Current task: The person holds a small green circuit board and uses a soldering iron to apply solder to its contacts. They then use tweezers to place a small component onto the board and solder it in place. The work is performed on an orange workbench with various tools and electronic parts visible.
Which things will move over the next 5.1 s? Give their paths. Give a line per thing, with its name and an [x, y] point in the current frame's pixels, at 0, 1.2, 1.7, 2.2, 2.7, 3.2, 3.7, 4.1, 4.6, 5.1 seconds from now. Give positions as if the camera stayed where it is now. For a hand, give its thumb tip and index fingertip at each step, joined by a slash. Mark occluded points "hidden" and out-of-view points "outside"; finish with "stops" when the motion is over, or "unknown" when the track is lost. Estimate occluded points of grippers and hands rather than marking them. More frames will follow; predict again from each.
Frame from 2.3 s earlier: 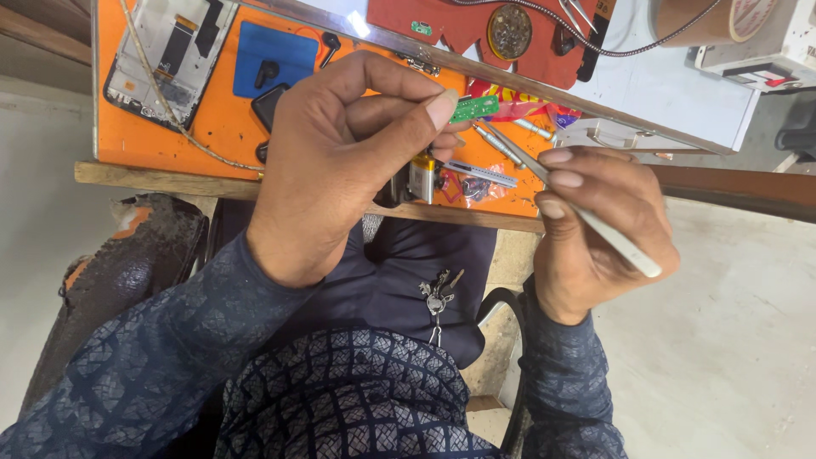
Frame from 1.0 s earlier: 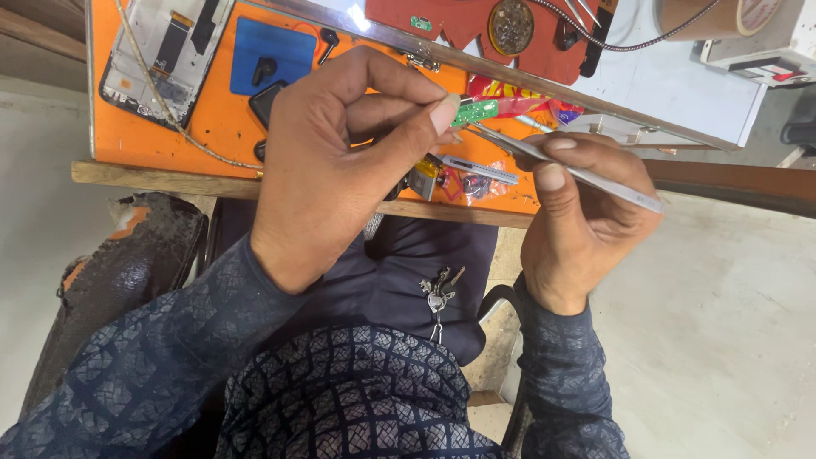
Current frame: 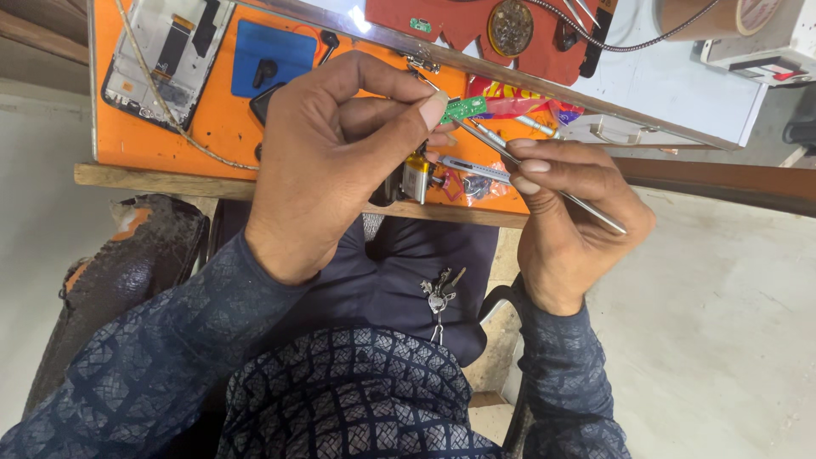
small green circuit board: [463, 108] [463, 109] [464, 112] [474, 125] [477, 129] [478, 129] [457, 102] [408, 70] [392, 82] [394, 84]
silver metal tweezers: [542, 177] [547, 175] [554, 175] [562, 168] [564, 164] [566, 163] [628, 136] [618, 69] [591, 55] [588, 58]
left hand: [426, 110]/[423, 98] [429, 110]/[421, 98] [430, 112]/[424, 102] [445, 122]/[434, 116] [448, 128]/[438, 119] [450, 128]/[438, 119] [425, 106]/[415, 101] [379, 76]/[368, 69] [366, 86]/[362, 79] [366, 86]/[362, 79]
right hand: [517, 169]/[531, 173] [520, 166]/[534, 175] [533, 170]/[553, 168] [559, 162]/[562, 164] [567, 153]/[564, 163] [568, 150]/[567, 163] [624, 129]/[614, 135] [604, 53]/[605, 60] [580, 43]/[582, 51] [578, 45]/[579, 51]

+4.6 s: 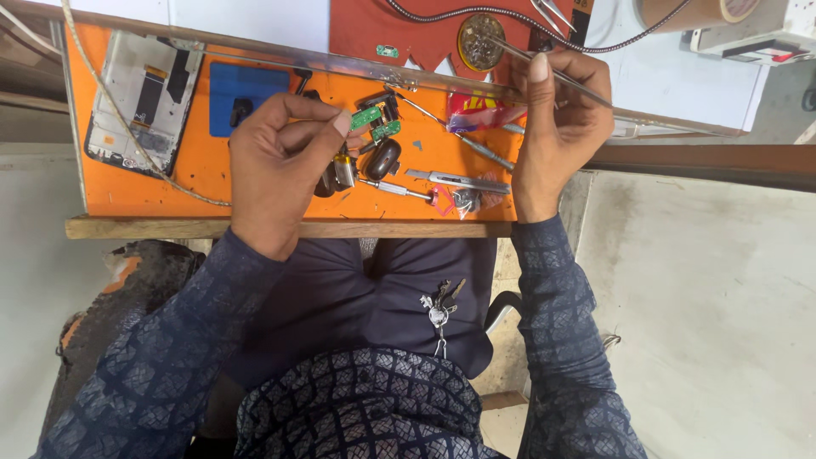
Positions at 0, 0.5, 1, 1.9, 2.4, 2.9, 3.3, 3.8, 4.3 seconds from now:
small green circuit board: [363, 117] [366, 118] [370, 119] [373, 104] stops
silver metal tweezers: [552, 71] [550, 75] [555, 73] [464, 171] [457, 170] [455, 177] [452, 175] [448, 175] [435, 178]
left hand: [339, 124]/[335, 117] [338, 124]/[334, 117] [348, 120]/[341, 114] [346, 109]/[339, 100] [346, 112]/[339, 103] [342, 110]/[333, 99] [347, 116]/[338, 104] [346, 113]/[338, 102] [341, 111]/[335, 103]
right hand: [539, 62]/[544, 68] [538, 64]/[541, 69] [553, 64]/[554, 65] [464, 168]/[471, 160] [459, 169]/[460, 158] [457, 182]/[458, 165] [454, 176]/[452, 163] [453, 180]/[451, 165] [428, 185]/[432, 180]

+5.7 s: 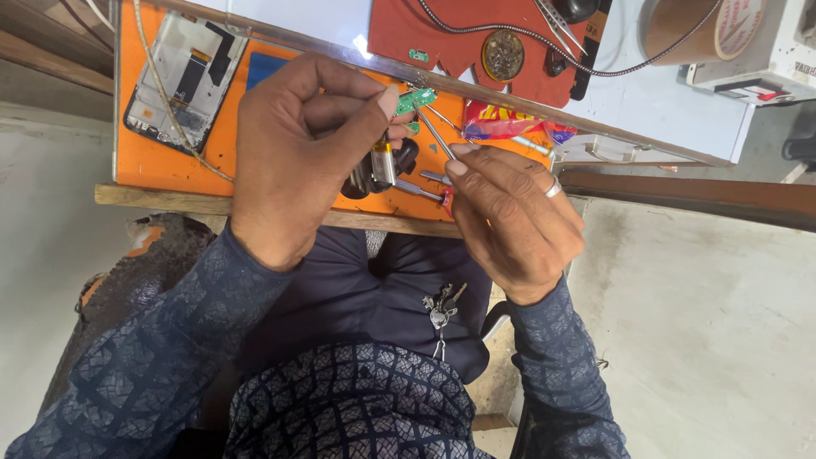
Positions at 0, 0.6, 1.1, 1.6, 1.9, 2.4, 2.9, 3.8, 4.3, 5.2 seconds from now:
small green circuit board: [414, 99] [416, 100] [414, 101] [360, 48] [370, 64] [357, 75] [336, 43] [327, 53] stops
silver metal tweezers: [460, 167] [461, 167] [472, 163] [466, 140] [451, 160] [445, 134] stops
black corded soldering iron: hidden hidden hidden hidden hidden hidden outside [434, 132] [408, 143] [396, 141]
left hand: [384, 103]/[373, 95] [383, 103]/[375, 97] [385, 104]/[375, 95] [338, 61]/[330, 46] [345, 70]/[337, 59] [333, 85]/[329, 70] [312, 57]/[294, 48] [311, 71]/[293, 68] [313, 65]/[296, 70] [315, 63]/[299, 69]
right hand: [457, 178]/[460, 165] [460, 178]/[464, 164] [476, 170]/[480, 158] [472, 150]/[478, 144] [473, 165]/[469, 155] outside outside [408, 108]/[426, 99] [380, 112]/[392, 96] [361, 108]/[364, 83]

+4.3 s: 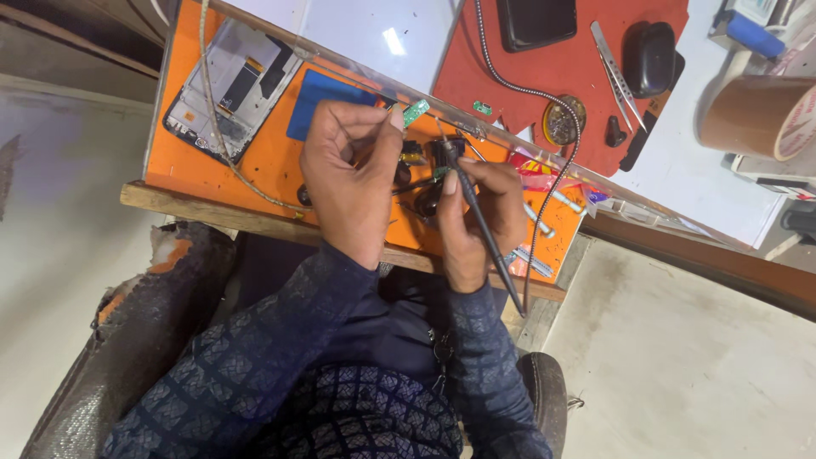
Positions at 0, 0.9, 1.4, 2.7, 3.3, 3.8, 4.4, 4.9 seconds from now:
black corded soldering iron: [476, 210] [468, 211] [465, 209] [499, 170] [495, 168] stops
right hand: [452, 173]/[468, 161] [435, 169]/[446, 149] [434, 169]/[444, 148] [485, 142]/[468, 146] [480, 141]/[465, 143] [478, 142]/[464, 141] [477, 145]/[464, 143] [475, 148]/[465, 145]

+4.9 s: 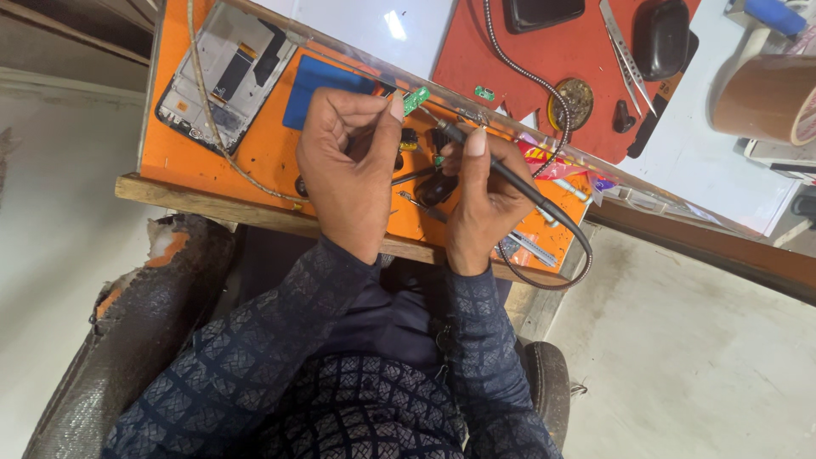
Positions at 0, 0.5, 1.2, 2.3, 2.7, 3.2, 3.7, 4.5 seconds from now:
black corded soldering iron: [495, 164] [491, 171] [490, 170] [487, 173] [485, 172] [488, 166] [487, 168] [480, 172]
right hand: [476, 138]/[465, 135] [471, 142]/[464, 139] [470, 141]/[465, 136] [465, 145]/[460, 140] [464, 144]/[460, 139] [465, 139]/[456, 133] [465, 141]/[459, 133] [460, 145]/[457, 133]

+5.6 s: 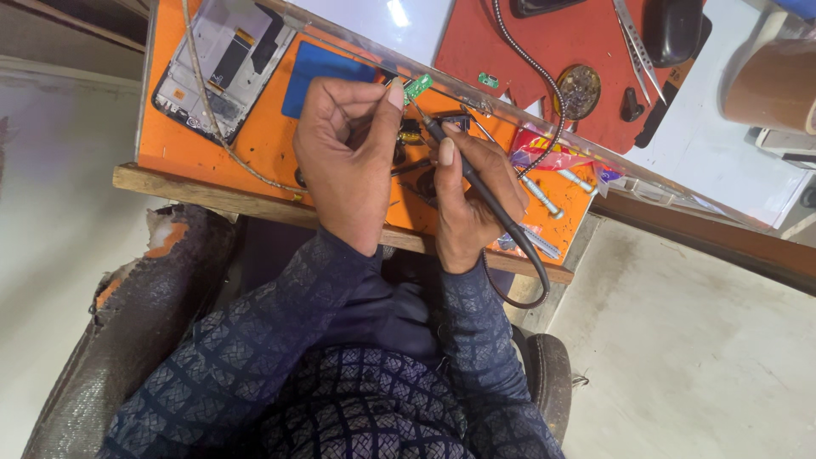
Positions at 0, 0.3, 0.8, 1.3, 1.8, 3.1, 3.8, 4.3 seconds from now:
small green circuit board: [416, 87] [416, 87] [418, 87] [418, 86] [418, 86] [531, 159] [557, 184] [554, 177]
black corded soldering iron: [473, 177] [459, 190] [461, 191] [459, 190] [460, 189] [763, 123] [645, 210] [648, 209]
left hand: [396, 89]/[378, 94] [396, 91]/[379, 92] [398, 96]/[382, 97] [398, 96]/[382, 97] [395, 97]/[379, 98] [494, 163]/[463, 151] [518, 194]/[492, 179] [514, 188]/[484, 178]
right hand: [448, 143]/[453, 128] [434, 150]/[450, 134] [436, 151]/[452, 132] [435, 150]/[452, 132] [436, 153]/[451, 135] outside/[756, 117] [551, 187]/[610, 178] [595, 189]/[613, 175]

